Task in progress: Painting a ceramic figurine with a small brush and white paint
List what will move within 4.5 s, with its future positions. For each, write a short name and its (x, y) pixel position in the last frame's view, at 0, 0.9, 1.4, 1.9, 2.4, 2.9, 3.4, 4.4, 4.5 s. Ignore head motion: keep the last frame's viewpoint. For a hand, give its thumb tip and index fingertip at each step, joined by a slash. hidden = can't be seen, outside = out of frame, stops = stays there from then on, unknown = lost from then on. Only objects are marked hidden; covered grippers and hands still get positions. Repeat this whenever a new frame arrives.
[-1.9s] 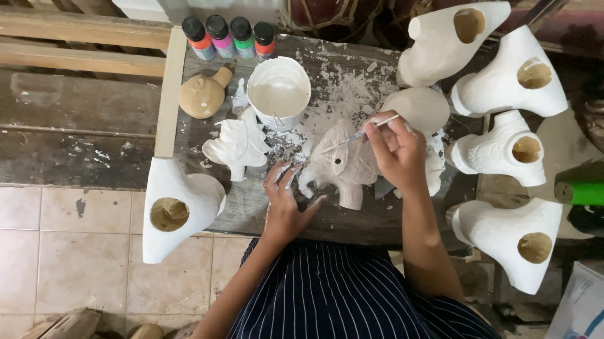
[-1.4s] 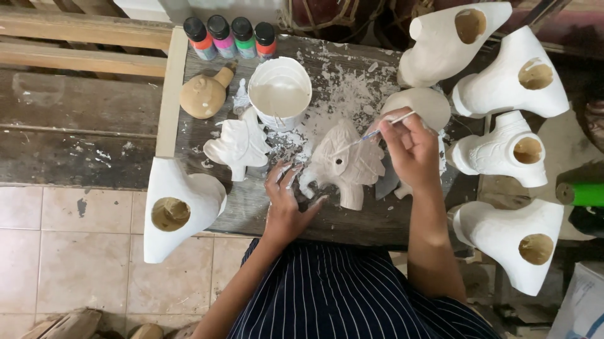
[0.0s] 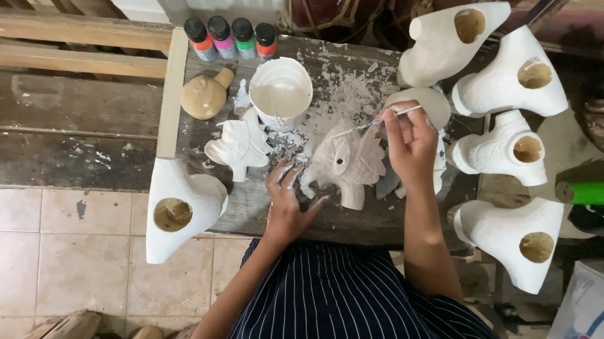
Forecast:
small thin paintbrush: (377, 121) (367, 136) (366, 136) (358, 138) (375, 125) (378, 123) (380, 119) (383, 122) (390, 116)
right hand: (391, 112)/(386, 118) (376, 126)/(375, 130) (376, 125)/(376, 132) (365, 129)/(366, 134) (391, 115)/(387, 122) (393, 112)/(389, 119) (393, 111)/(389, 116) (396, 112)/(390, 118) (405, 108)/(400, 114)

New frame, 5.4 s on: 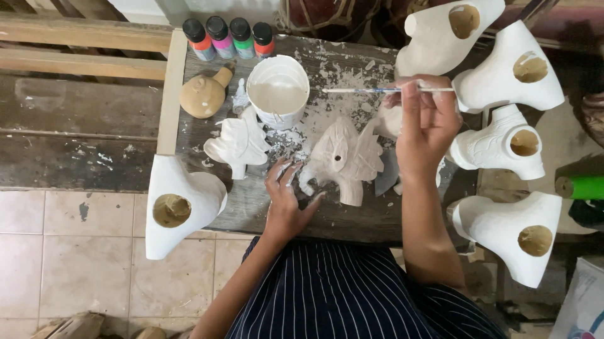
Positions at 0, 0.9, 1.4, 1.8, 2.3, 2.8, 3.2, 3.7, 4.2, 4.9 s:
small thin paintbrush: (388, 90) (295, 75) (370, 146) (341, 164) (335, 170) (337, 164) (337, 171) (339, 169) (339, 167) (342, 160)
left hand: (324, 193)/(298, 166) (315, 198)/(291, 172) (315, 197)/(290, 169) (313, 195)/(285, 169) stops
right hand: (409, 85)/(400, 85) (291, 77)/(287, 74) (387, 138)/(382, 139) (350, 160)/(347, 163) (340, 167)/(341, 170) (344, 160)/(341, 168) (342, 164)/(342, 169) (347, 162)/(345, 168) (345, 161)/(344, 171) (354, 155)/(349, 163)

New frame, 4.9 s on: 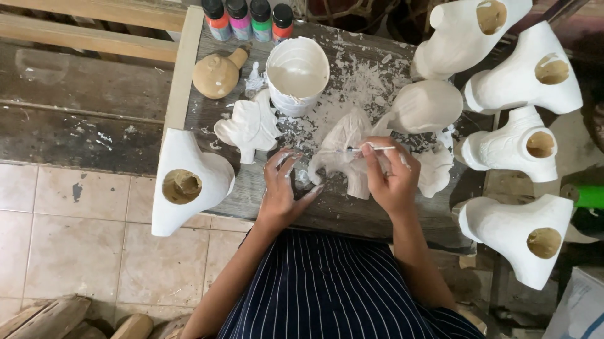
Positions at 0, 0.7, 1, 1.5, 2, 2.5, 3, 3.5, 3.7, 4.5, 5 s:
small thin paintbrush: (357, 149) (349, 157) (360, 155) (373, 157) (401, 73) (307, 66) (425, 85) (434, 146) (429, 151) (438, 135) (430, 141)
right hand: (369, 144)/(363, 152) (353, 154)/(348, 160) (369, 151)/(364, 159) (387, 154)/(384, 158) (422, 68)/(430, 56) (305, 76)/(302, 67) (456, 76)/(452, 78) (464, 139)/(454, 147) (455, 144)/(447, 150) (471, 136)/(459, 140) (461, 138)/(451, 142)

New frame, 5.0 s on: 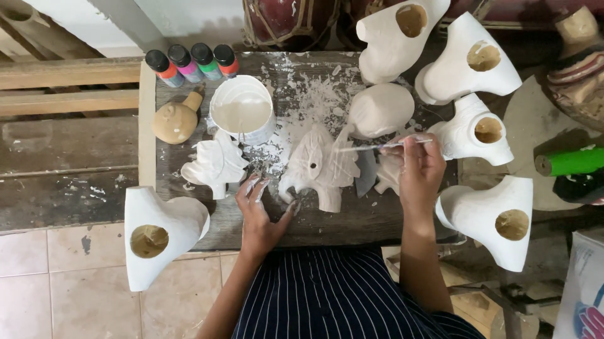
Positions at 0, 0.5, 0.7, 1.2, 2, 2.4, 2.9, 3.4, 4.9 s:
small thin paintbrush: (384, 146) (380, 153) (395, 135) (389, 142) (384, 161) (382, 156) (380, 146) (373, 139) (340, 141)
left hand: (294, 202)/(265, 180) (294, 202)/(264, 179) (293, 203)/(265, 181) (293, 202)/(265, 180) (299, 208)/(271, 180) (334, 213)/(298, 165) (327, 212)/(299, 143) (296, 215)/(288, 150) (289, 205)/(281, 145)
right hand: (411, 138)/(404, 143) (408, 140)/(404, 148) (423, 136)/(414, 137) (418, 136)/(411, 140) (409, 148)/(402, 154) (407, 145)/(401, 150) (404, 136)/(398, 142) (398, 131)/(395, 132) (354, 132)/(354, 135)

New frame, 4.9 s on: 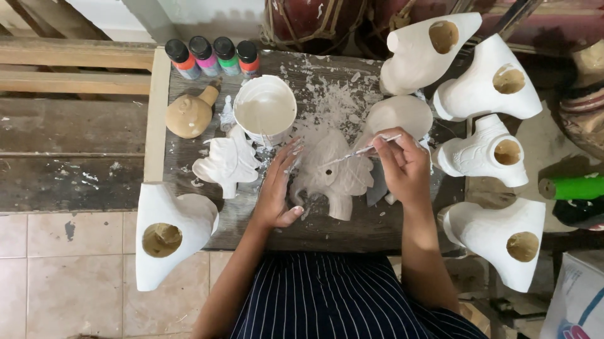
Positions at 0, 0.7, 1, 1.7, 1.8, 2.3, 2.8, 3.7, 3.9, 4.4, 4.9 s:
small thin paintbrush: (361, 151) (353, 149) (351, 155) (323, 170) (325, 171) (330, 174) (330, 175) (361, 162) (363, 168) (362, 154) (366, 162)
right hand: (377, 142)/(375, 146) (367, 144)/(362, 150) (363, 147)/(357, 150) (334, 164)/(330, 166) (334, 165)/(332, 166) (342, 170)/(336, 172) (341, 169)/(338, 174) (382, 161)/(376, 164) (376, 166)/(371, 170) (378, 147)/(371, 153) (378, 151)/(372, 158)

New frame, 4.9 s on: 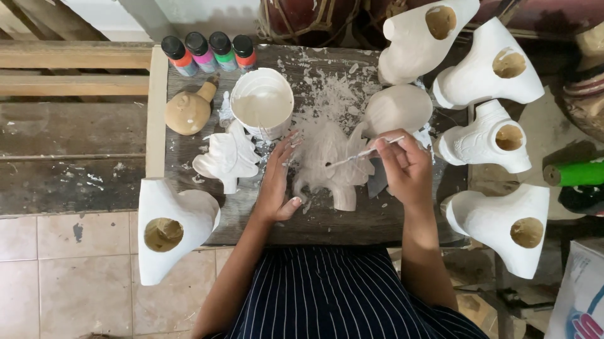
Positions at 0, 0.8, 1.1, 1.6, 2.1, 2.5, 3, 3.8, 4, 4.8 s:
small thin paintbrush: (365, 153) (364, 149) (367, 132) (352, 145) (362, 129) (368, 134) (372, 137) (373, 129) (375, 118) (366, 115)
right hand: (377, 141)/(371, 149) (372, 139)/(367, 146) (384, 125)/(374, 129) (358, 135)/(355, 141) (379, 122)/(371, 128) (376, 126)/(370, 134) (386, 127)/(379, 133) (392, 118)/(384, 122) (396, 113)/(388, 119) (383, 107)/(375, 116)

